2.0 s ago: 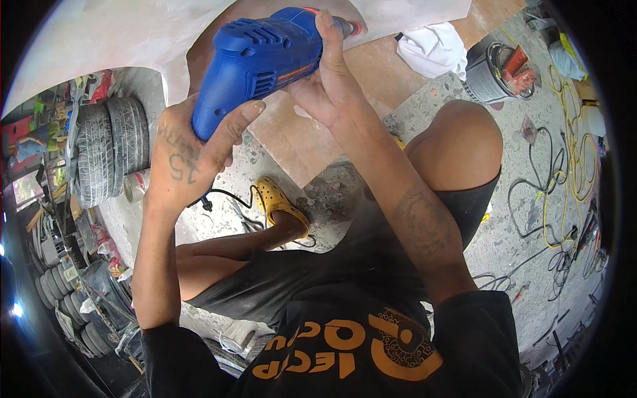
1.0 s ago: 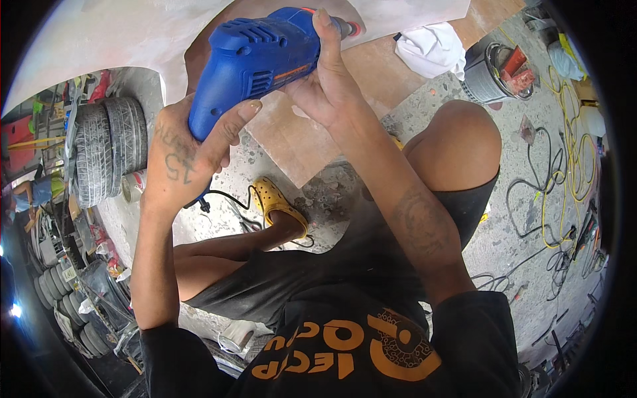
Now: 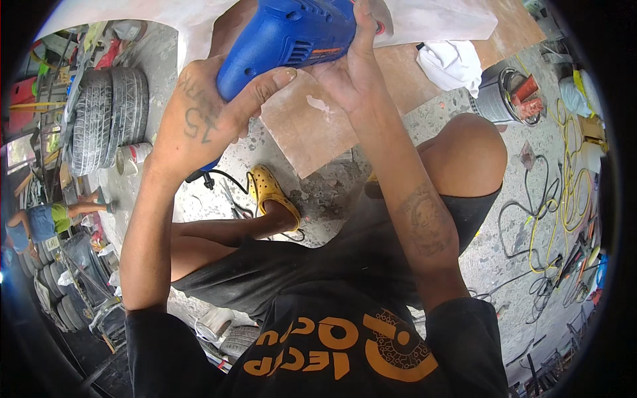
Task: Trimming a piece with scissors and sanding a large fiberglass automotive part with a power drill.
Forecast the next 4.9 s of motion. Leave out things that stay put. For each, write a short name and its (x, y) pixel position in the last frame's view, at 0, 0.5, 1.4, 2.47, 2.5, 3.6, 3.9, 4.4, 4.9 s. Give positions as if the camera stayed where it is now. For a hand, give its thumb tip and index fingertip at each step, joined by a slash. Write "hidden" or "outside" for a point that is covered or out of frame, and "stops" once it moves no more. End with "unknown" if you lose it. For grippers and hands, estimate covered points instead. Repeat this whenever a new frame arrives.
left hand: (289, 78)/(250, 104) (291, 75)/(253, 100) (288, 69)/(260, 91) (286, 69)/(260, 88) (286, 68)/(260, 87) (287, 63)/(257, 91) (287, 64)/(254, 95) (289, 57)/(259, 87) (286, 56)/(257, 87)
right hand: (363, 3)/(304, 2) (352, 5)/(308, 1) outside stops

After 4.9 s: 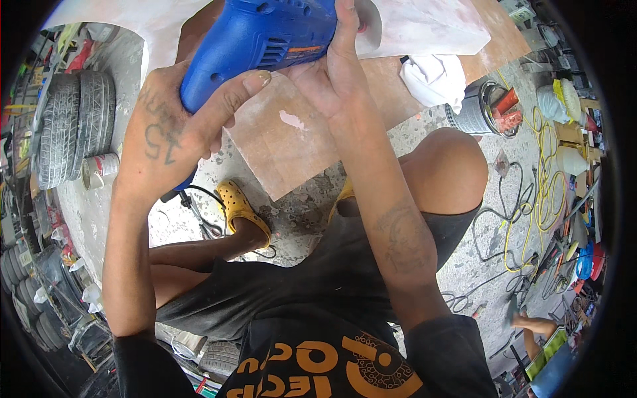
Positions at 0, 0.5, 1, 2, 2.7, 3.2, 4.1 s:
blue power drill: (262, 37) (261, 36) (264, 40) (256, 72) (264, 69) (264, 68) (260, 50)
left hand: (268, 73)/(229, 108) (267, 81)/(226, 112) (271, 81)/(235, 108) (261, 114)/(250, 141) (266, 111)/(255, 140) (263, 110)/(251, 137) (269, 97)/(239, 123)
right hand: (343, 0)/outside outside outside (321, 11)/(279, 23) (328, 8)/(282, 22) (328, 7)/(281, 19) (332, 14)/(279, 16)

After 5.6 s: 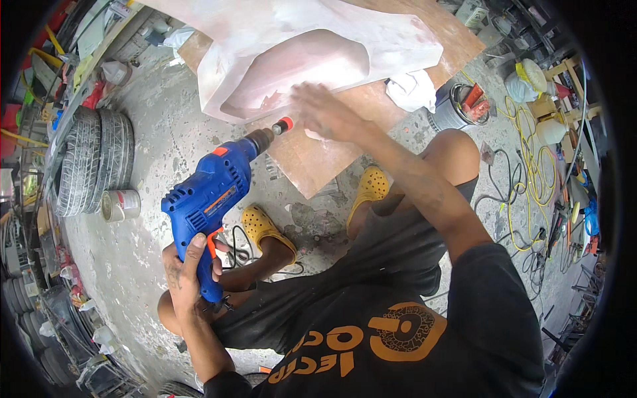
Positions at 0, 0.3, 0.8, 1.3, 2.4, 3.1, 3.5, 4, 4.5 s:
blue power drill: (211, 189) (210, 192) (215, 192) (230, 181) (194, 121) (212, 99) (230, 92) (219, 102) (216, 177)
large white fiberglass car part: (304, 35) (304, 35) (289, 32) (313, 55) (331, 61) stops
left hand: (199, 232)/(213, 234) (203, 230)/(217, 236) (210, 227)/(223, 234) (235, 212)/(250, 221) (201, 156)/(187, 183) (212, 109)/(207, 159) (241, 105)/(222, 151) (228, 126)/(212, 164) (261, 220)/(250, 217)
right hand: (300, 127)/(290, 95) (367, 22)/outside (332, 43)/outside (320, 55)/outside (253, 78)/(184, 101) (253, 73)/(196, 90) (273, 76)/(205, 84) (265, 82)/(197, 93) (222, 130)/(194, 160)

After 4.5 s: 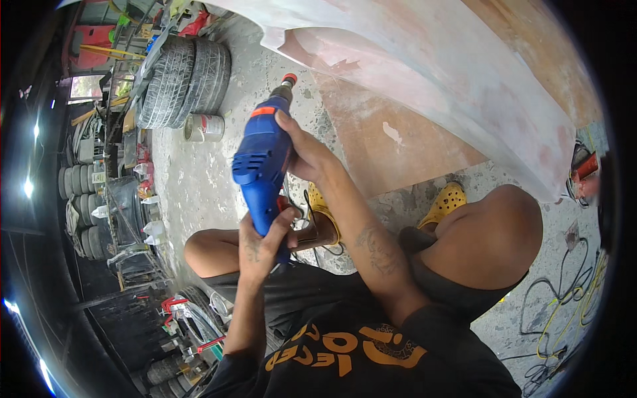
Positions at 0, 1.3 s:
blue power drill: (263, 154) (269, 202)
large white fiberglass car part: (413, 60) (369, 30)
left hand: (290, 213)/(286, 202) (290, 245)/(290, 220)
right hand: (278, 107)/(253, 126) (365, 74)/outside

